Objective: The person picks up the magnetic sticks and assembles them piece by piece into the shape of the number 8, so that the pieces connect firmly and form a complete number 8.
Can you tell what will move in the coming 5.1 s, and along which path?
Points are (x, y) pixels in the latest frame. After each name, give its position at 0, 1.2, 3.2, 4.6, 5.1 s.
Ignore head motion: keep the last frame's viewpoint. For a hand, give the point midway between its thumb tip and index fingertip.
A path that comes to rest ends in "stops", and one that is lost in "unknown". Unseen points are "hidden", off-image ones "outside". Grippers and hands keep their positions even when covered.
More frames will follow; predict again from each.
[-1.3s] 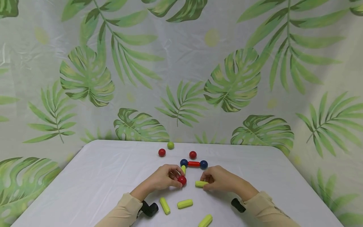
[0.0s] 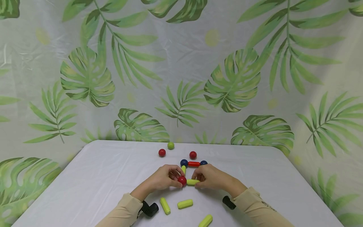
red magnetic ball: (193, 155) (193, 155) (193, 155) (199, 157) (204, 156)
right hand: (196, 184) (199, 175) (194, 157) (199, 158) (204, 157)

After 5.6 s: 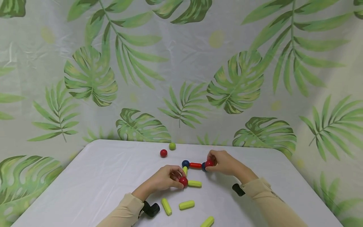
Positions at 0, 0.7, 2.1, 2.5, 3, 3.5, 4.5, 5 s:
red magnetic ball: (210, 164) (208, 177) (206, 185) stops
lime green magnetic stick: (187, 205) (187, 205) (187, 205) (187, 205) (187, 205) (187, 205) (187, 204) (188, 196)
left hand: (187, 181) (186, 181) (187, 181) (186, 177) (186, 166) (187, 164) stops
right hand: (210, 165) (208, 178) (206, 184) (206, 183) (200, 184) (190, 197) (186, 205) (189, 197)

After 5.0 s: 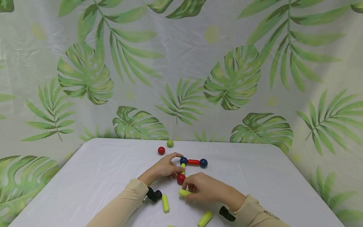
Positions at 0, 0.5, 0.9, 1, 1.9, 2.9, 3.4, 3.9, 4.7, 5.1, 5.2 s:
lime green magnetic stick: (186, 193) (195, 171) (202, 165) (203, 165) (204, 170) (204, 171) (204, 170) (203, 169) stops
right hand: (187, 194) (197, 173) (203, 166) (204, 166) (206, 170) (206, 172) (205, 171) (205, 170) (207, 166) (204, 164) (203, 164)

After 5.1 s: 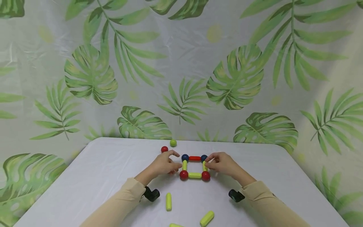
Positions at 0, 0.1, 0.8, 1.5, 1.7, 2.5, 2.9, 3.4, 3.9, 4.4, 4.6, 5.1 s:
lime green magnetic stick: (169, 202) (169, 202) (169, 202) (169, 201) (169, 201) (170, 202) (170, 202) (170, 202) (170, 202) (172, 198) (174, 194) (179, 187)
left hand: (183, 161) (182, 162) (173, 183) (172, 197) (173, 197) (175, 199) (174, 199) (175, 199) (175, 199) (177, 197) (178, 193) (183, 186)
right hand: (207, 164) (206, 164) (196, 170) (190, 172) (190, 173) stops

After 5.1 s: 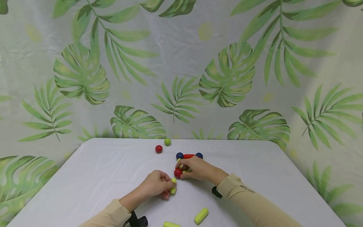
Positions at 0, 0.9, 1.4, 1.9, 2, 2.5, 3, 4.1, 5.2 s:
left hand: (177, 184) (180, 182) (180, 182) (181, 182) (181, 182) (181, 182) (180, 181) (161, 151) (164, 145)

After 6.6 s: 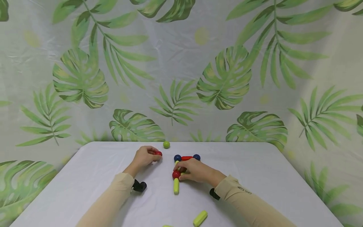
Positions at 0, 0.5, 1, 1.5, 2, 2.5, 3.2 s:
red magnetic ball: (158, 155) (159, 161) (162, 170) (168, 186) (172, 197) stops
left hand: (163, 154) (163, 160) (166, 170) (171, 185) (175, 195) (176, 195) (177, 193)

